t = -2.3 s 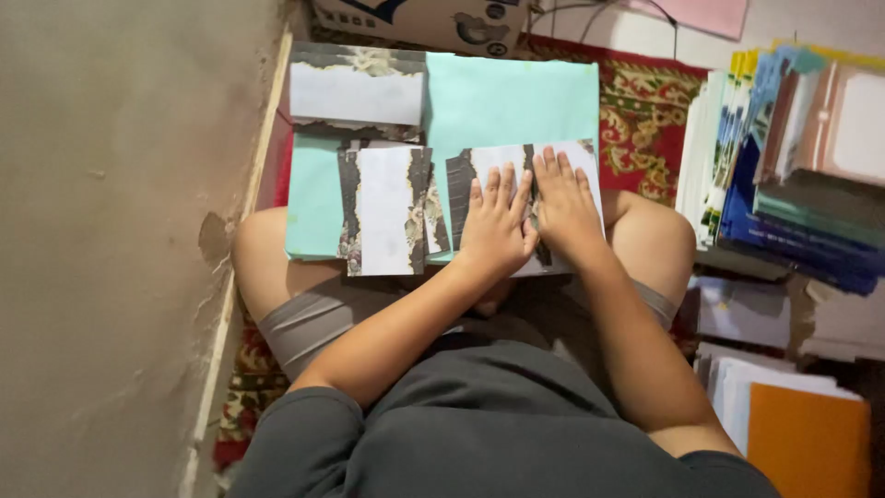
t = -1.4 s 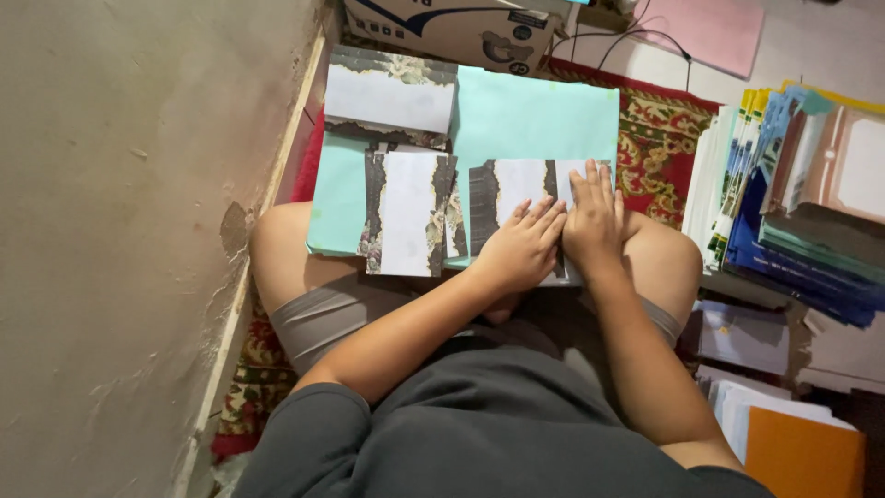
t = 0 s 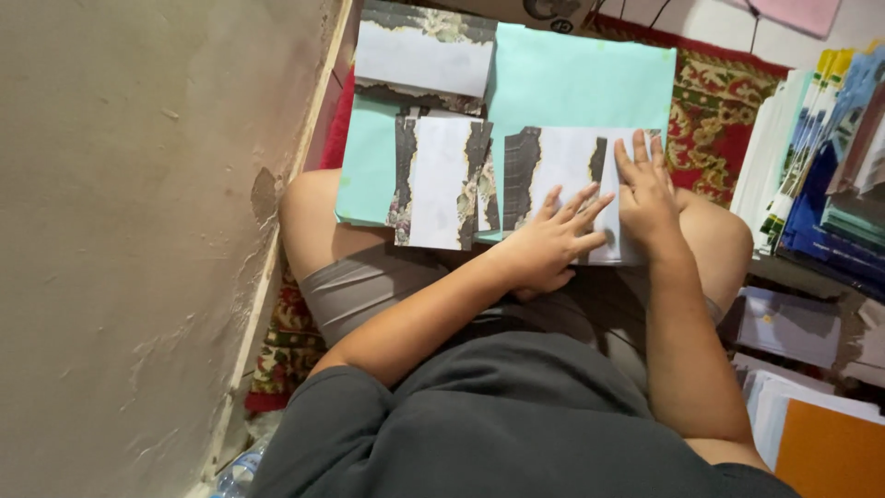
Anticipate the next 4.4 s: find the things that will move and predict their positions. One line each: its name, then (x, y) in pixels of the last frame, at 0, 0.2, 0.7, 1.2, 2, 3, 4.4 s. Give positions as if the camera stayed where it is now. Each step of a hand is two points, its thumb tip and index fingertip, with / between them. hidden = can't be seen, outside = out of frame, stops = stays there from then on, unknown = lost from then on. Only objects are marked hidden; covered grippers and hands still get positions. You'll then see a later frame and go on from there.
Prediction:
white invitation card with dark floral border: (567, 191) (567, 189) (470, 168) (438, 181) stops
white invitation card with dark floral border: (622, 194) (622, 194) (622, 194) (622, 194) (663, 188) (602, 191) (582, 185)
left hand: (565, 278)/(602, 238) (565, 270)/(596, 244) (479, 232)/(520, 211) (597, 233)/(616, 201) (604, 216)/(603, 175) (558, 190)/(584, 154) (580, 179)/(579, 136)
right hand: (627, 188)/(615, 142) (625, 184)/(612, 141) (625, 188)/(613, 145) (622, 186)/(614, 143) (651, 225)/(678, 185) (600, 241)/(589, 217) (598, 189)/(598, 150)

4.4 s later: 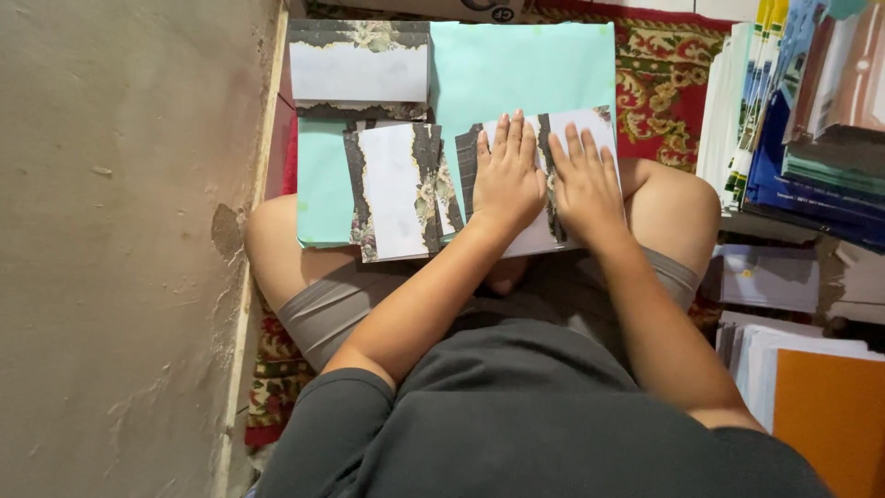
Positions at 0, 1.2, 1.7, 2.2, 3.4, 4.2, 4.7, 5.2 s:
white invitation card with dark floral border: (519, 185) (519, 186) (520, 186) (521, 187) (521, 185) (394, 194) (386, 202) (386, 202)
white invitation card with dark floral border: (589, 152) (589, 152) (589, 152) (589, 152) (589, 152) (589, 152) (589, 152) (543, 188)
left hand: (538, 169)/(530, 127) (537, 165)/(524, 118) (536, 164)/(524, 118) (534, 164)/(521, 120) (560, 250)/(565, 209) (430, 243)/(455, 222) (551, 212)/(556, 173) (563, 213)/(555, 158)
right hand: (557, 177)/(551, 137) (563, 210)/(545, 164) (565, 215)/(557, 168) (554, 183)/(549, 141) (573, 142)/(571, 97) (565, 147)/(559, 113) (562, 145)/(557, 113) (602, 198)/(618, 173)

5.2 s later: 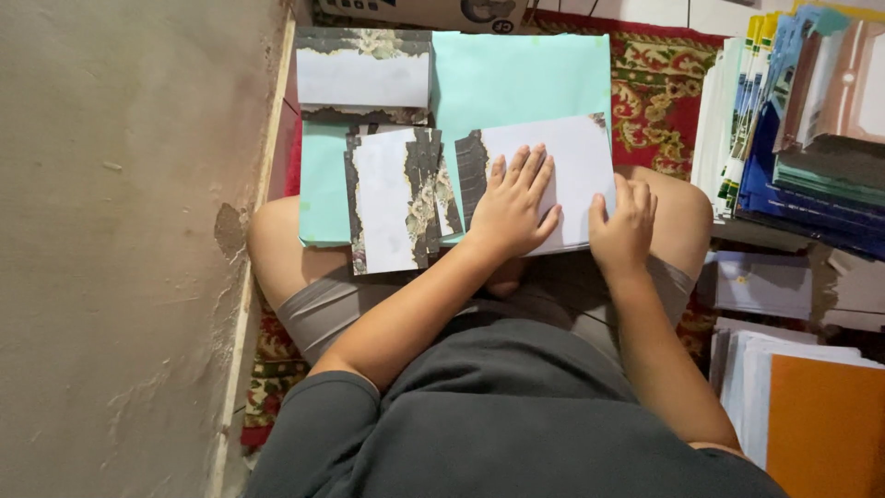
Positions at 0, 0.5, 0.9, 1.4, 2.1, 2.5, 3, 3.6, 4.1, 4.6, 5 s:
white invitation card with dark floral border: (541, 187) (532, 191) (526, 189) (516, 189) stops
white invitation card with dark floral border: hidden (556, 175) (575, 175) (591, 162) stops
left hand: (561, 213)/(553, 160) (554, 181)/(552, 161) (554, 185)/(550, 164) (516, 188)/(488, 123) (541, 193)/(547, 145) (544, 182)/(546, 134) (543, 179)/(543, 132) (544, 178)/(542, 133) (541, 174)/(538, 129) (536, 166)/(534, 123) (545, 176)/(539, 134)
right hand: (599, 200)/(614, 176) (554, 228)/(555, 193) (574, 231)/(590, 186) (545, 232)/(537, 191) (554, 201)/(546, 153) (559, 225)/(551, 178) (557, 210)/(549, 164) (557, 215)/(550, 170) (550, 196)/(546, 155) (543, 162)/(541, 120) (557, 224)/(551, 180)

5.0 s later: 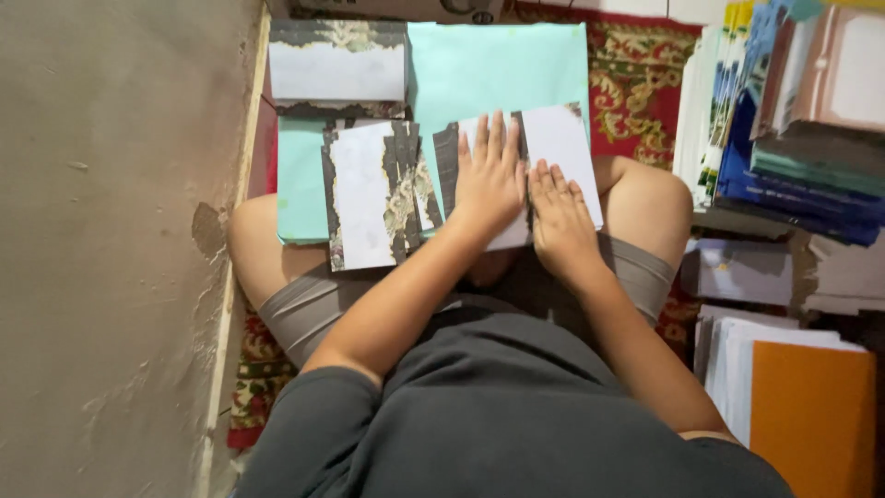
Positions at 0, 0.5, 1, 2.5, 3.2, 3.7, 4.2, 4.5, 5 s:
white invitation card with dark floral border: (492, 181) (490, 180) (499, 177) (388, 178) (369, 193) stops
left hand: (524, 168)/(517, 125) (506, 225)/(506, 181) (510, 232)/(513, 183) (412, 231)/(430, 206) (515, 185)/(534, 165) (512, 171)/(525, 154) (506, 140)/(512, 163) (511, 159)/(520, 153) (526, 183)/(533, 158)
right hand: (538, 216)/(531, 171) (515, 227)/(529, 185) (526, 204)/(524, 180) (460, 200)/(455, 178) (547, 170)/(536, 162) (564, 151)/(550, 148) (581, 131)/(558, 139) (584, 134)/(564, 147) (568, 187)/(597, 164)

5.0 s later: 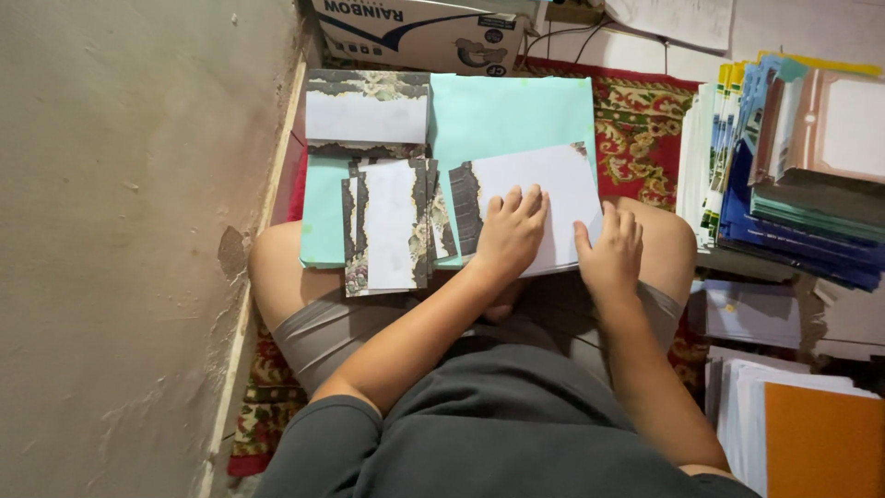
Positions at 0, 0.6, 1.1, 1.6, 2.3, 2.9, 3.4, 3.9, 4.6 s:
white invitation card with dark floral border: (531, 210) (536, 210) (519, 216) (505, 217) stops
left hand: (539, 220)/(545, 197) (536, 225)/(539, 196) (548, 215)/(540, 201) (520, 216)/(513, 168) (536, 217)/(536, 172) (529, 208)/(520, 165) (528, 208)/(518, 164) (531, 194)/(525, 154) (528, 194)/(519, 156)
right hand: (578, 225)/(605, 204) (596, 230)/(617, 195) (550, 249)/(546, 233) (541, 247)/(533, 213) (552, 248)/(542, 204) (546, 233)/(539, 194) (540, 202)/(530, 163) (546, 225)/(536, 187) (543, 219)/(532, 178)

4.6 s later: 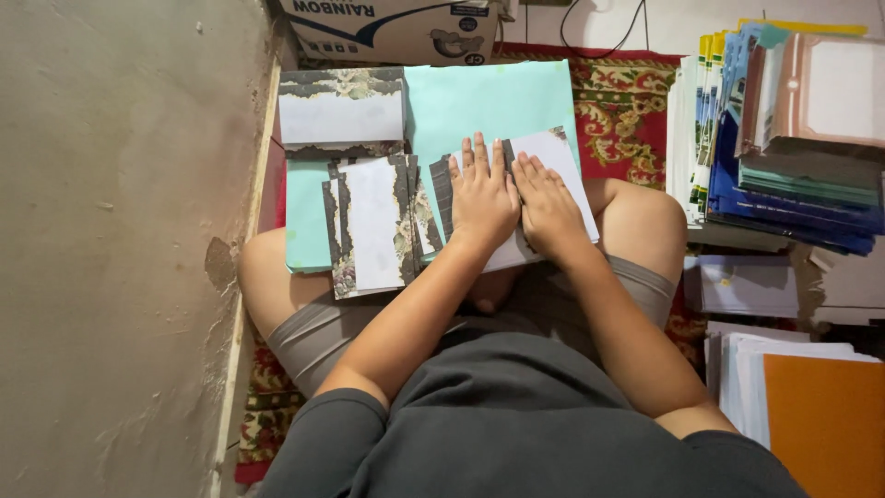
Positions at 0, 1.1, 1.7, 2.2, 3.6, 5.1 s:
left hand: (510, 180)/(498, 142) (513, 184)/(505, 144) (507, 189)/(517, 163) (513, 185)/(518, 174) (525, 177)/(509, 195) (522, 185)/(513, 162)
right hand: (528, 204)/(513, 164) (533, 221)/(519, 180) (528, 194)/(521, 184) (535, 187)/(531, 200) (546, 182)/(532, 184) (531, 193)/(523, 186)

